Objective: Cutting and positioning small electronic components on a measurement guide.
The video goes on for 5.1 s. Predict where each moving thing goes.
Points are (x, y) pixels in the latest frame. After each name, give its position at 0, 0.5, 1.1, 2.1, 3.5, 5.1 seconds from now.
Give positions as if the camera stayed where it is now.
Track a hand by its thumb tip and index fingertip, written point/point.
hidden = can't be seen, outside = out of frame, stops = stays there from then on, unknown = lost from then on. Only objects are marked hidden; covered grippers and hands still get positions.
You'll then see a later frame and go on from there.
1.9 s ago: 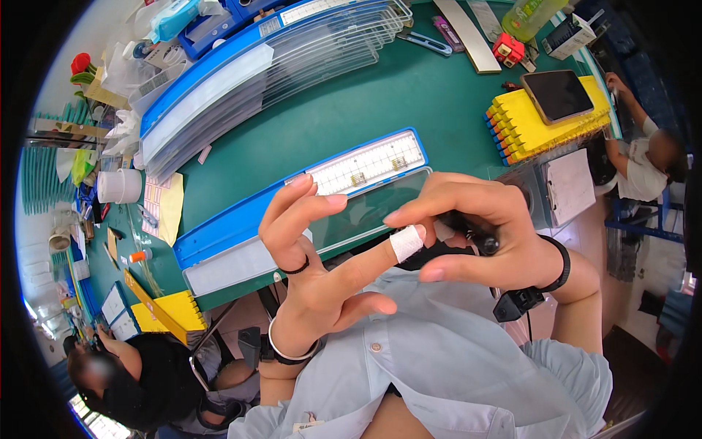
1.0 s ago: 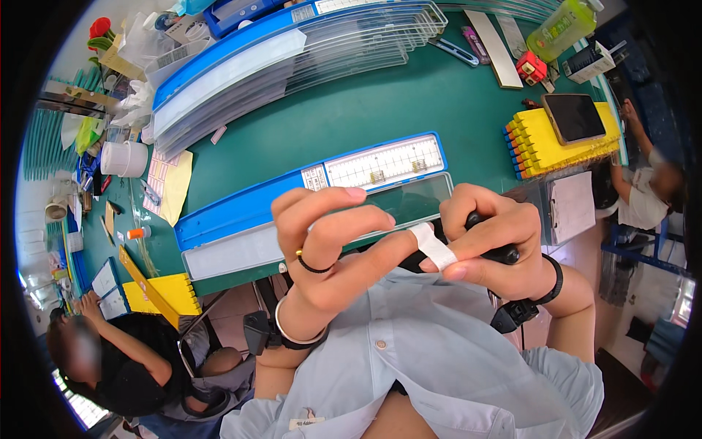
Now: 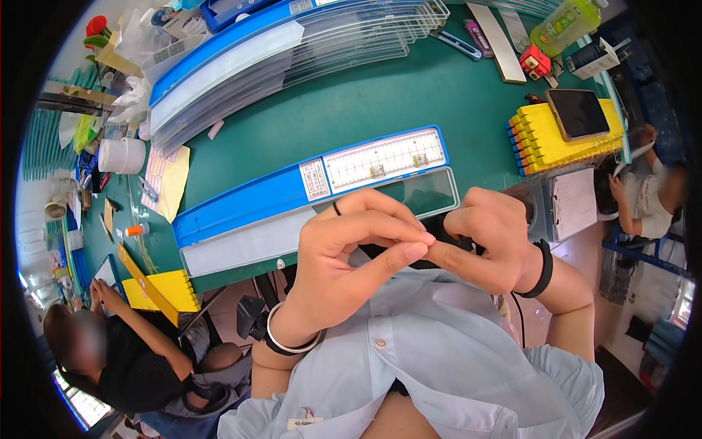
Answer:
black-handled small pliers: (461, 238) (472, 237) hidden hidden (675, 193) (358, 192)
thin fishing line with hooks: hidden hidden hidden hidden (639, 241) (233, 241)
left hand: (420, 252)/(424, 238) (387, 215)/(393, 178) (415, 257)/(420, 251) (401, 236)/(399, 231) (329, 279)/(328, 279) (179, 244)/(163, 247)
right hand: (439, 250)/(430, 239) (439, 247)/(434, 239) (444, 282)/(438, 269) (595, 148)/(600, 144) unknown

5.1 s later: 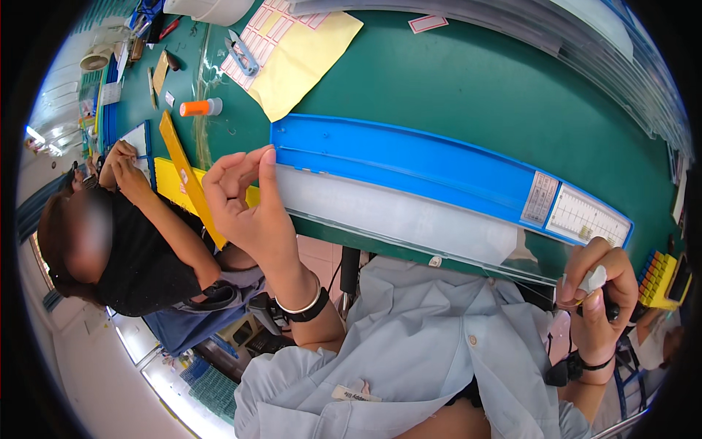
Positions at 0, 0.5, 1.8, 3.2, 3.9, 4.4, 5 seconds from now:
black-handled small pliers: (609, 306) (603, 311) (600, 310) (668, 262) (629, 246) stops
thin fishing line with hooks: (422, 236) (419, 238) (415, 238) (544, 222) (560, 230) stops
left hand: (270, 153)/(241, 151) (264, 155)/(260, 149) (269, 156)/(261, 153) (573, 219)/(595, 194) (573, 223)/(595, 208) (565, 223)/(586, 213) (565, 233)/(597, 214)
right hand: (594, 296)/(586, 284) (587, 302)/(579, 289) (578, 304)/(574, 292) (656, 249)/(674, 216) (623, 273)/(639, 243) (644, 253)/(637, 236) (645, 248)/(639, 240)

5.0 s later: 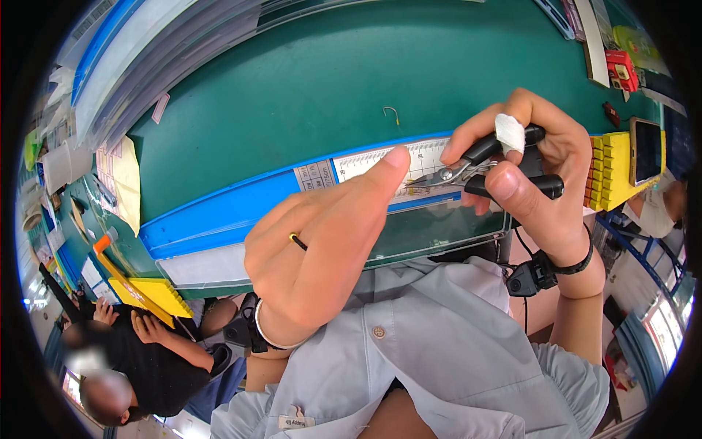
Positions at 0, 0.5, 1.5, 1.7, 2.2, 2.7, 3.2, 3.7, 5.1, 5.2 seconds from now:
black-handled small pliers: (485, 170) (496, 179) (491, 180) (504, 175) (493, 180) (492, 176) (493, 177) (492, 183) (548, 178) (548, 180)
thin fishing line with hooks: (404, 181) (422, 183) (416, 181) (392, 135) (392, 135) (392, 135) (392, 135) (392, 135) (444, 191) (445, 192)
left hand: (379, 202)/(378, 170) (395, 276)/(392, 199) (406, 265)/(389, 186) (403, 264)/(387, 187) (403, 262)/(391, 189) (401, 263)/(386, 188) (400, 265)/(393, 188) (403, 262)/(396, 186) (439, 196)/(455, 185) (439, 197)/(455, 186)
right hand: (489, 178)/(515, 149) (494, 187)/(534, 173) (491, 185)/(529, 177) (501, 184)/(540, 166) (487, 205)/(533, 173) (486, 200)/(535, 163) (488, 204)/(536, 169) (488, 213)/(534, 181) (570, 201)/(570, 149) (568, 202)/(569, 150)

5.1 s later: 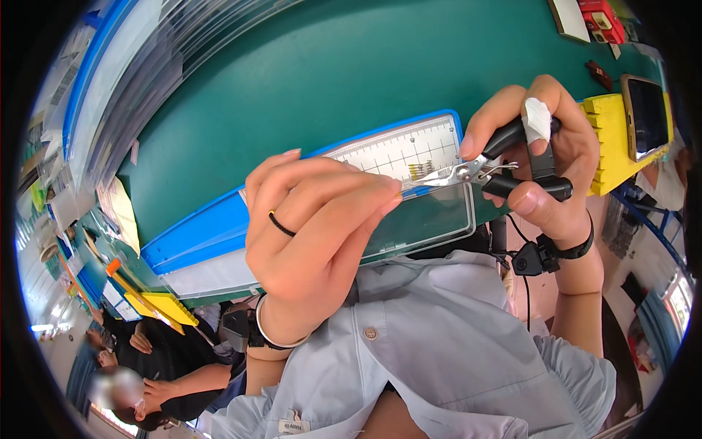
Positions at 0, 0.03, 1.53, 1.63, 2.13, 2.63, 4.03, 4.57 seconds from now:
black-handled small pliers: (499, 168) (499, 170) (507, 161) (508, 162) (504, 164) (504, 161) (502, 161) (540, 191)
thin fishing line with hooks: (399, 190) (400, 191) (431, 169) (432, 170) (425, 173) hidden hidden hidden
left hand: (379, 200)/(387, 189) (380, 201)/(387, 189) (403, 257)/(404, 183) (401, 257)/(404, 182) (399, 253)/(396, 181) (404, 256)/(404, 180) (394, 251)/(395, 182) (354, 267)/(305, 190)
right hand: (519, 200)/(536, 125) (517, 201)/(535, 126) (517, 140)/(559, 148) (519, 140)/(558, 149) (509, 139)/(546, 141) (513, 146)/(555, 152) (510, 138)/(552, 143) (496, 206)/(529, 171)

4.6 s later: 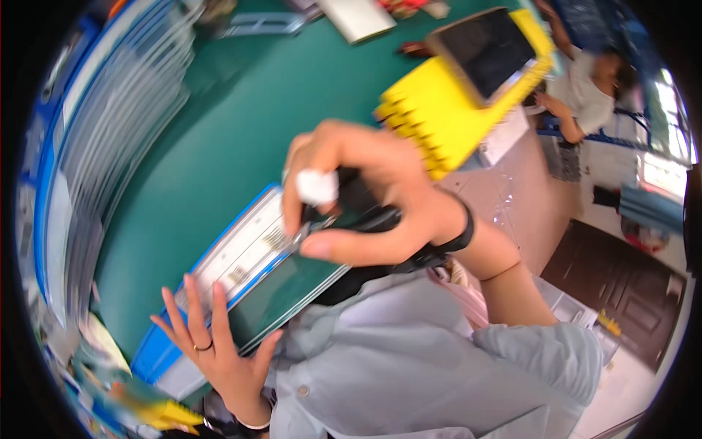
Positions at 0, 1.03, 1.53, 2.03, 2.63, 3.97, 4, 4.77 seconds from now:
black-handled small pliers: (349, 215) (520, 120) (550, 104) (537, 95) (535, 95) hidden hidden (219, 407)
thin fishing line with hooks: hidden hidden hidden hidden hidden (294, 417) (270, 409) (176, 386)
left hand: (281, 328)/(215, 284) (275, 316)/(218, 278) (275, 314)/(218, 278) (275, 315)/(219, 278) (276, 315)/(219, 278) (261, 422)/(260, 408) (241, 418)/(242, 408) (150, 383)/(146, 379)
right hand: (313, 249)/(323, 207) (527, 81)/(534, 75) (536, 86)/(541, 90) (524, 81)/(538, 77) (526, 83)/(529, 81) unknown

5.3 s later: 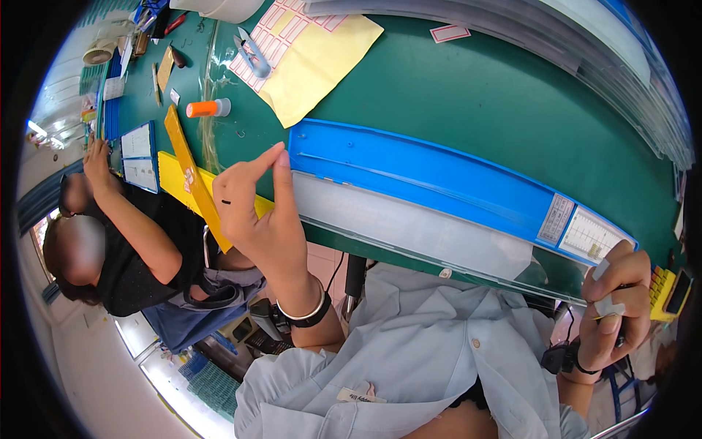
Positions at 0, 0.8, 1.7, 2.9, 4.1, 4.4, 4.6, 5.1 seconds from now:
black-handled small pliers: (619, 338) (601, 332) (599, 327) (605, 323) (605, 325) (605, 326) (606, 326) (616, 302)
thin fishing line with hooks: (444, 247) (437, 241) (438, 237) (442, 237) (443, 240) (452, 246) (457, 245) (486, 222)
left hand: (279, 162)/(274, 153) (282, 159)/(275, 157) (291, 154)/(250, 168) (289, 157)/(253, 175) (292, 161)/(265, 183) (301, 164)/(273, 179) (304, 162)/(281, 179) (339, 163)/(334, 148)
right hand: (597, 321)/(598, 309) (573, 317)/(574, 311) (573, 309)/(575, 303) (583, 308)/(582, 298) (581, 308)/(583, 300) (581, 311)/(583, 303) (583, 310)/(584, 302) (604, 282)/(608, 283)

